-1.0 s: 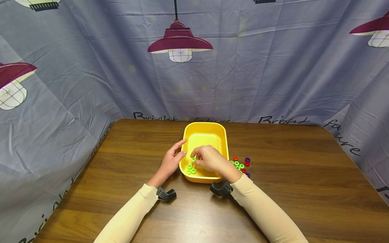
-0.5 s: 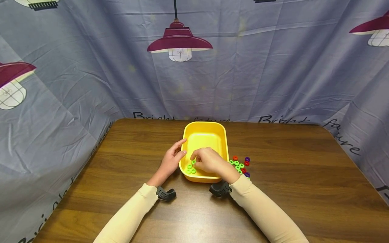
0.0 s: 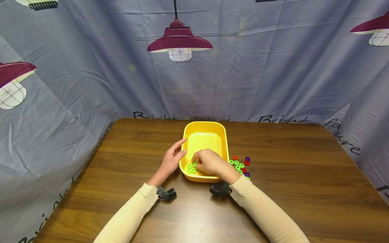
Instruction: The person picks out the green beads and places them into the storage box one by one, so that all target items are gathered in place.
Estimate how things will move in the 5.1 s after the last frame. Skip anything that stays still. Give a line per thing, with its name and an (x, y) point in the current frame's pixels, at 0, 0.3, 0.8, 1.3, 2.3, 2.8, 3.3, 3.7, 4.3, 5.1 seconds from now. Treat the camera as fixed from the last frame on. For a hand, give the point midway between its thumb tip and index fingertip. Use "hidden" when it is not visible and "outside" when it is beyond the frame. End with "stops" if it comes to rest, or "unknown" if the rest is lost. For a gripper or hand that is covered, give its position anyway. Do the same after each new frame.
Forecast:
right hand: (199, 166) (199, 166) (199, 167) (199, 165) (215, 151) (237, 152) (246, 162) (247, 164) (245, 166) (245, 167)

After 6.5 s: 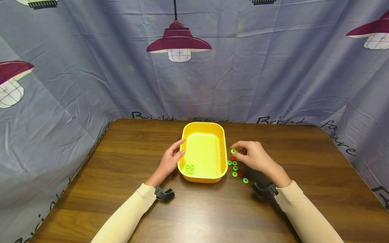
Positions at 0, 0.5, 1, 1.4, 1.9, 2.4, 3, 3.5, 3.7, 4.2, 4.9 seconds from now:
green ring bead: (233, 151) (218, 147) (205, 151) (200, 153) (196, 159) (195, 164) (196, 166) (195, 168) stops
right hand: (237, 153) (222, 149) (208, 153) (203, 155) (199, 161) (200, 166) (201, 169) (202, 169) (201, 170) (201, 169) (210, 152)

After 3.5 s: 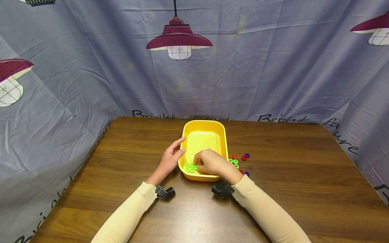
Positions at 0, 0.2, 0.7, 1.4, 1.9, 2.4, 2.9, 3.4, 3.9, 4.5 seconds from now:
right hand: (202, 168) (202, 168) (201, 168) (211, 151) (235, 153) (243, 160) (241, 163) stops

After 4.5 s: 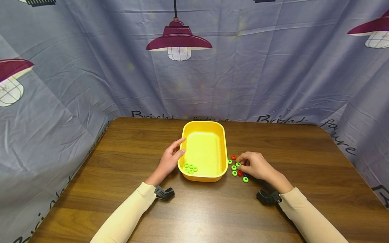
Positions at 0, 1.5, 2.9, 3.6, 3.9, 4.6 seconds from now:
green ring bead: (238, 164) (211, 146) (196, 160) (197, 162) stops
right hand: (242, 166) (214, 149) (199, 163) stops

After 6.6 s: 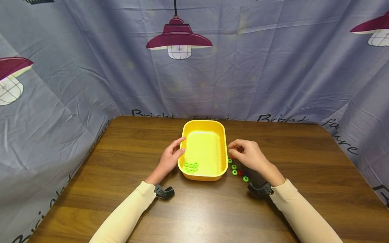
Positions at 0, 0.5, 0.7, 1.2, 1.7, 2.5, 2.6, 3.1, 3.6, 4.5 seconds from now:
green ring bead: (230, 161) (230, 161) (230, 161) (229, 161) (230, 160) (229, 161) (230, 160) (232, 153) (229, 144) (203, 148)
right hand: (233, 150) (234, 160) (234, 160) (233, 161) (233, 162) (233, 162) (233, 162) (237, 155) (234, 145) (207, 150)

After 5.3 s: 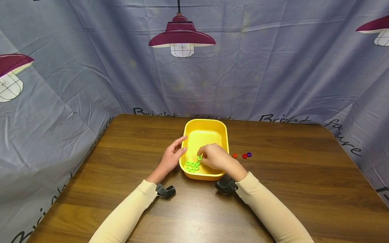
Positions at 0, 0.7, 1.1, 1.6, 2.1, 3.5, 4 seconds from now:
right hand: (204, 159) (205, 164) (205, 166) (205, 166) (206, 166) (241, 157) (245, 165)

